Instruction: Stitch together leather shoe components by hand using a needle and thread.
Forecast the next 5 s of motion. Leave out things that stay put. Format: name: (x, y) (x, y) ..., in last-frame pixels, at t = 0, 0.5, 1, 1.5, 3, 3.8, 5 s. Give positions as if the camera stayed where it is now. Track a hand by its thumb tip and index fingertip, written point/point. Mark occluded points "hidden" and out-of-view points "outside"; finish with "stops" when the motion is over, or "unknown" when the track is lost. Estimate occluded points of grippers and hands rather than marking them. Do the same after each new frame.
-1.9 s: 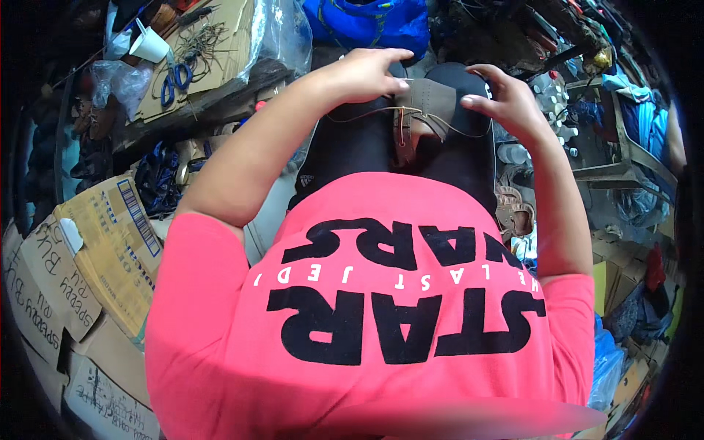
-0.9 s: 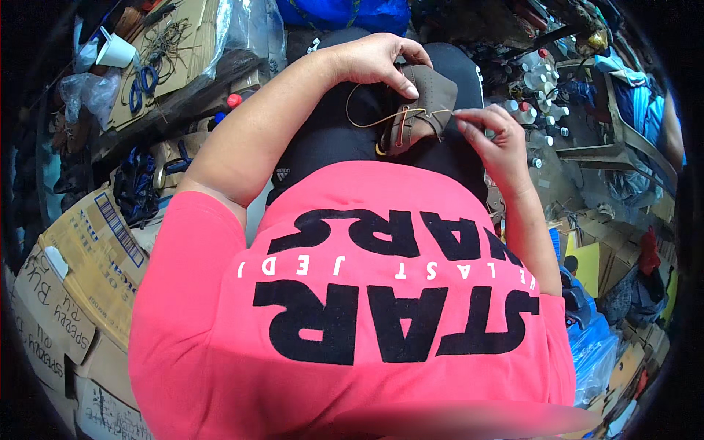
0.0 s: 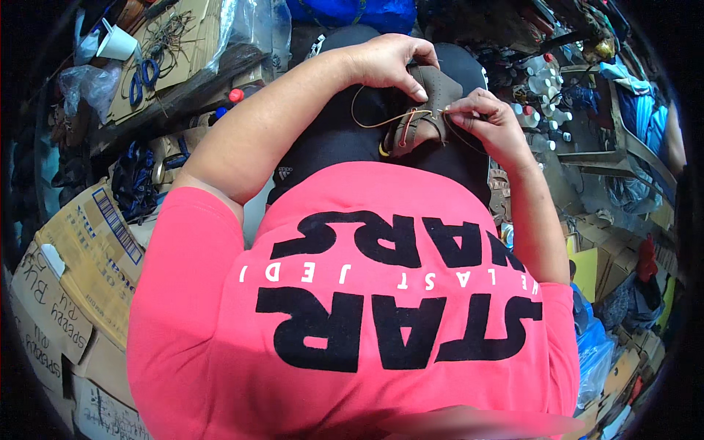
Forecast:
brown leather shoe upper: (425, 110) (420, 105) (417, 104) (418, 104) (413, 105) stops
steel sewing needle: (441, 111) (431, 107) (432, 108) (430, 109) (424, 107) (421, 104) (405, 97)
steel sewing needle: hidden (401, 56) (415, 101) (414, 103) (412, 104) (410, 99) (420, 99)
left hand: (419, 99)/(435, 70) (367, 62)/(400, 55) (388, 89)/(403, 89) (388, 94)/(406, 95) (393, 108)/(396, 101) (404, 103)/(403, 96) (394, 98)/(394, 87)
right hand: (452, 120)/(447, 111) (445, 119)/(439, 106) (450, 122)/(440, 110) (445, 118)/(435, 108) (434, 122)/(433, 107) (426, 113)/(428, 102) (423, 108)/(430, 103)

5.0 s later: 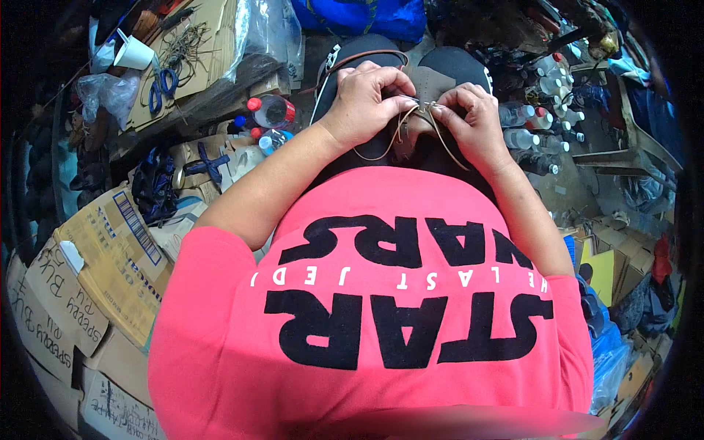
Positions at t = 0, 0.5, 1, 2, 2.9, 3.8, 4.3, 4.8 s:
brown leather shoe upper: (424, 108) (421, 109) (421, 111) (430, 101) (420, 109) (425, 115) (435, 117) (436, 118)
tan waxed thread: (420, 108) (419, 106) (419, 114) (438, 133) (413, 105) (428, 117) (436, 123) (436, 122)
steel sewing needle: (418, 103) (397, 101) hidden hidden hidden hidden hidden hidden
steel sewing needle: (432, 104) (445, 108) hidden hidden hidden hidden (457, 137) (452, 121)
left hand: (407, 104)/(406, 94) (389, 101)/(385, 97) (391, 107)/(398, 107) (409, 104)/(410, 100) (234, 25)/(252, 37) (426, 108)/(436, 63) (424, 111)/(437, 81) (424, 111)/(436, 80)
right hand: (436, 113)/(442, 108) (450, 114)/(458, 114) (448, 116)/(447, 112) (450, 108)/(447, 108) (562, 67)/(550, 77) (456, 111)/(462, 84) (476, 142)/(469, 131) (467, 127)/(463, 118)

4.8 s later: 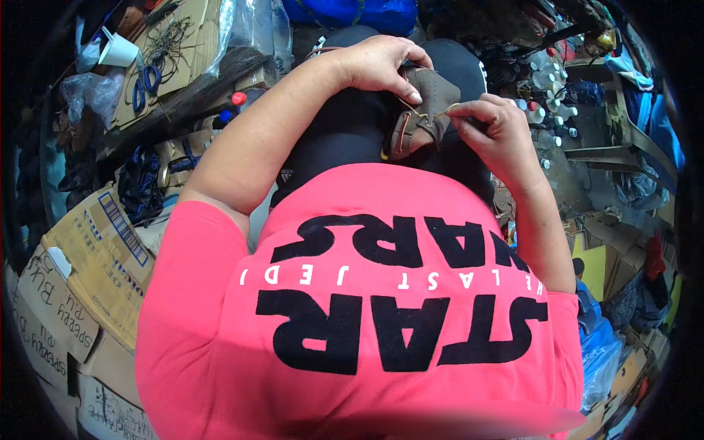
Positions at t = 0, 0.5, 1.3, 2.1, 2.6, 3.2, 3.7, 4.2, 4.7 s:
tan waxed thread: (425, 115) (424, 114) (420, 108) (418, 110) (418, 110) (410, 105) (401, 106) (408, 109) (409, 112)
steel sewing needle: hidden hidden hidden hidden hidden hidden (387, 85) (409, 104) (410, 107)
steel sewing needle: (441, 114) (438, 113) (434, 107) (433, 108) (434, 110) (428, 109) (424, 107) stops
left hand: (413, 104)/(426, 72) (412, 105)/(426, 71) (406, 98)/(419, 64) (409, 101)/(420, 66) (416, 99)/(420, 66) (334, 44)/(355, 24) (369, 87)/(380, 83) (394, 103)/(401, 96) (387, 106)/(401, 100)
right hand: (457, 121)/(453, 112) (453, 122)/(447, 113) (454, 115)/(446, 105) (451, 113)/(444, 102) (442, 113)/(442, 105) (445, 120)/(437, 109) (450, 116)/(431, 104) (450, 111)/(429, 102) (443, 117)/(427, 105)

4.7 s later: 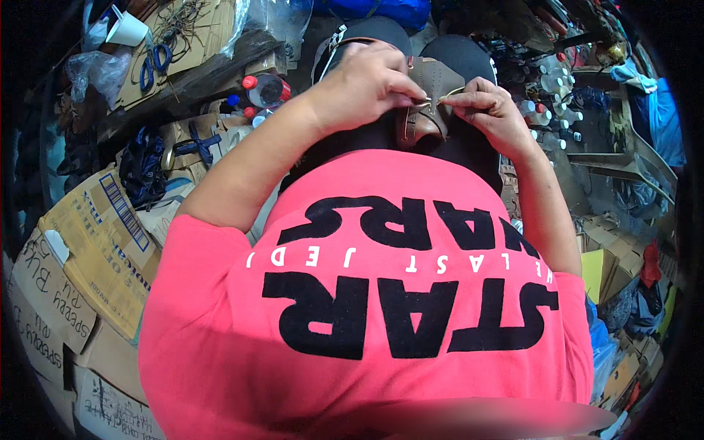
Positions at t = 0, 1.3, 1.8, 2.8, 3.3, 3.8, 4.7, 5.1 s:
tan waxed thread: (426, 104) (419, 100) (421, 106) (421, 95) (422, 96) (424, 95) (427, 106) (445, 103)
steel sewing needle: (428, 100) (419, 93) (423, 97) (441, 99) (434, 99) (444, 98) hidden hidden
steel sewing needle: (438, 101) (435, 98) (431, 98) (410, 93) (415, 95) (412, 90) hidden hidden
left hand: (404, 98)/(420, 93) (394, 88)/(404, 83) (412, 96)/(413, 85) (398, 93)/(399, 83) (408, 96)/(405, 89) (400, 89)/(401, 83) (380, 102)/(387, 103) (416, 97)/(422, 91)
right hand: (458, 112)/(443, 99) (448, 115)/(442, 97) (433, 102)/(436, 94) (450, 108)/(455, 98) (440, 105)/(447, 102) (448, 106)/(458, 104) (474, 121)/(469, 117) (542, 84)/(536, 76)

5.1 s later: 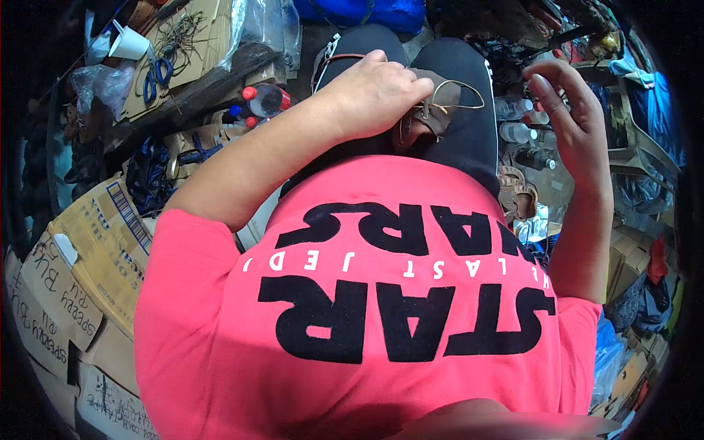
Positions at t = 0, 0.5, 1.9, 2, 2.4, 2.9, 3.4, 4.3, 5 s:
brown leather shoe upper: (428, 109) (419, 104) (413, 96) (412, 94) (411, 97) (418, 100) (418, 99) (421, 106) (424, 106)
tan waxed thread: (438, 106) (426, 94) (406, 94) (405, 92) (404, 91) (416, 97) (419, 97) (426, 104) (426, 103)
steel sewing needle: hidden hidden (335, 72) (348, 60) hidden hidden hidden hidden hidden
left hand: (409, 102)/(414, 95) (403, 95)/(410, 89) (322, 81)/(320, 79) (333, 63)/(333, 67) (321, 14)/(337, 34) (325, 84)/(314, 74) (326, 72)/(333, 59) (417, 92)/(423, 61) (419, 93)/(421, 63)
right hand: (531, 80)/(526, 73) (454, 96)/(454, 95) (472, 111)/(466, 102) (470, 105)/(466, 98) (476, 65)/(462, 72) (499, 103)/(499, 106) (505, 122)/(504, 108) (481, 100)/(468, 80) (459, 109)/(456, 98)

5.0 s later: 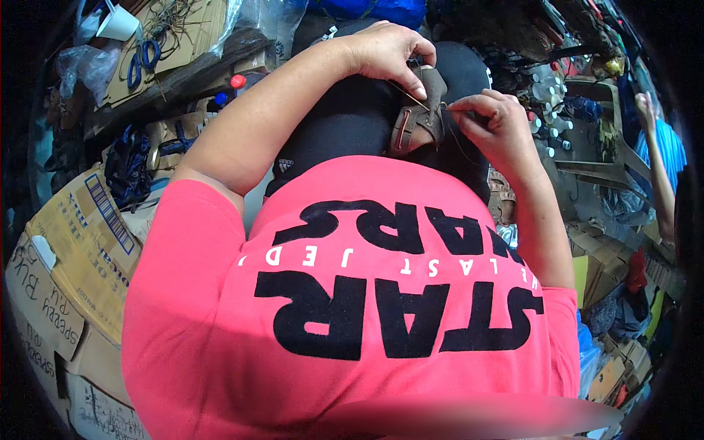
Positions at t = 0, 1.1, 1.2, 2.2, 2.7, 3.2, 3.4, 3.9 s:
tan waxed thread: (425, 108) (424, 109) (424, 107) (414, 110) stops
steel sewing needle: (444, 107) (440, 107) (440, 107) (432, 104) (429, 105) stops
left hand: (417, 96)/(422, 65) (418, 97)/(422, 64) (418, 97)/(422, 64) (386, 93)/(400, 90) (395, 100)/(411, 99) (378, 106)/(402, 102) (377, 106)/(401, 102) (389, 98)/(406, 96)
right hand: (457, 117)/(456, 105) (453, 116)/(450, 107) (453, 116)/(450, 107) (455, 113)/(442, 107) (454, 114)/(436, 107) (455, 119)/(435, 106) (452, 120)/(433, 107) (442, 114)/(430, 105)

